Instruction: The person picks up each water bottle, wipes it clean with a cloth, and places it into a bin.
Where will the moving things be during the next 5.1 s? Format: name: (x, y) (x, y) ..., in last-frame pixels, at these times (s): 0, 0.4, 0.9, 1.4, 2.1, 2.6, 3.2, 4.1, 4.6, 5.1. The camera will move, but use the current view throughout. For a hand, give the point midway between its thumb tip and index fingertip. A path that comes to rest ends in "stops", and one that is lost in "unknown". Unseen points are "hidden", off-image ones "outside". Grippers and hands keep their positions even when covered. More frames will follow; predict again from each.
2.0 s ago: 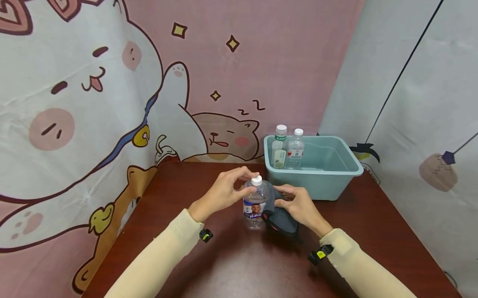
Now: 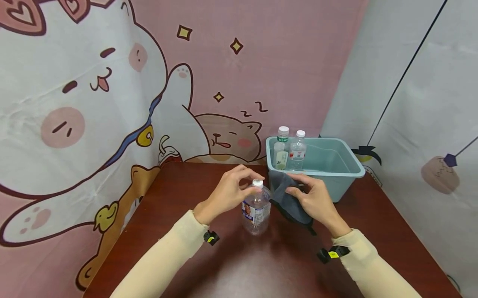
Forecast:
dark gray cloth: (290, 201) (280, 200) (277, 206) (280, 215) (280, 234) (280, 232) (279, 211) (275, 207) (279, 217) (280, 231)
right hand: (290, 181) (278, 182) (271, 188) (276, 199) (273, 220) (274, 213) (274, 193) (271, 190) (276, 202) (275, 217)

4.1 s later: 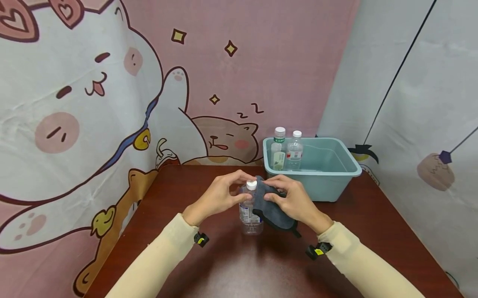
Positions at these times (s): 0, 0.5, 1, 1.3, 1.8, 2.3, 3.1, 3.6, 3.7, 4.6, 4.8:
dark gray cloth: (272, 208) (276, 217) (278, 232) (278, 235) (278, 234) (278, 220) (273, 206) (273, 207) (275, 210) (279, 233) (280, 234)
right hand: (268, 191) (273, 203) (273, 218) (273, 221) (272, 217) (273, 202) (267, 190) (269, 192) (271, 194) (272, 217) (272, 218)

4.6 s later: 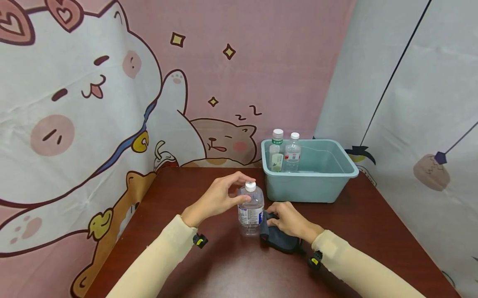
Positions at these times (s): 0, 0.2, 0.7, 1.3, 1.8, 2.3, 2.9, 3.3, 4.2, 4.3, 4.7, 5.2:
dark gray cloth: (278, 234) (278, 236) (278, 235) (276, 218) (271, 207) (270, 207) (272, 207) (278, 203) (280, 201) (277, 202) (272, 204) (275, 210)
right hand: (270, 218) (271, 219) (271, 217) (272, 200) (266, 192) (264, 191) (267, 190) (275, 186) (276, 185) (272, 185) (266, 187) (271, 194)

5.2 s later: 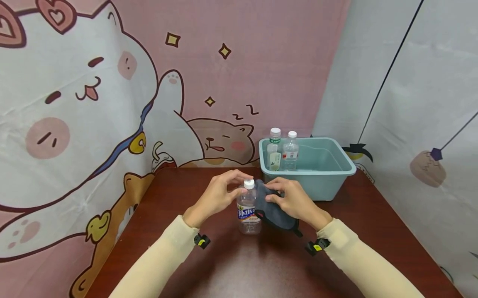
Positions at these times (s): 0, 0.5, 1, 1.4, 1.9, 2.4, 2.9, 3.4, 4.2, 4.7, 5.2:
dark gray cloth: (273, 209) (276, 223) (277, 233) (277, 234) (277, 230) (275, 213) (269, 204) (270, 205) (276, 225) (277, 233) (276, 234)
right hand: (269, 193) (270, 206) (270, 216) (269, 217) (270, 212) (269, 196) (262, 188) (264, 190) (270, 207) (269, 217) (269, 218)

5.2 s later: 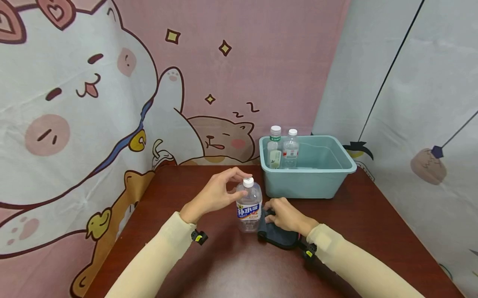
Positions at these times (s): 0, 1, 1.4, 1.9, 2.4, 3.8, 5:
dark gray cloth: (276, 232) (275, 217) (273, 204) (269, 201) (272, 204) (277, 231) (272, 205)
right hand: (269, 216) (269, 197) (265, 186) (262, 185) (267, 189) (268, 215) (265, 188)

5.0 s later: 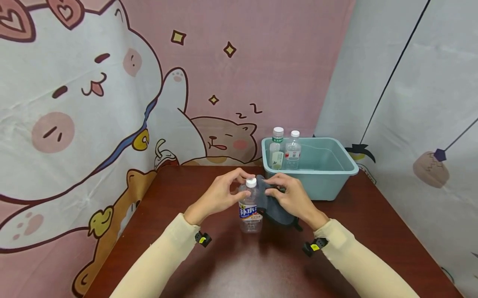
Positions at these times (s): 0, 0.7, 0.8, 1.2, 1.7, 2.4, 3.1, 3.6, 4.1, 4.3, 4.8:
dark gray cloth: (275, 205) (277, 200) (280, 199) (283, 198) (274, 201) (276, 210) (277, 234) (277, 233) (275, 220) (275, 211) (270, 203)
right hand: (268, 188) (272, 183) (276, 181) (282, 178) (269, 183) (270, 194) (269, 217) (269, 214) (270, 200) (270, 193) (263, 185)

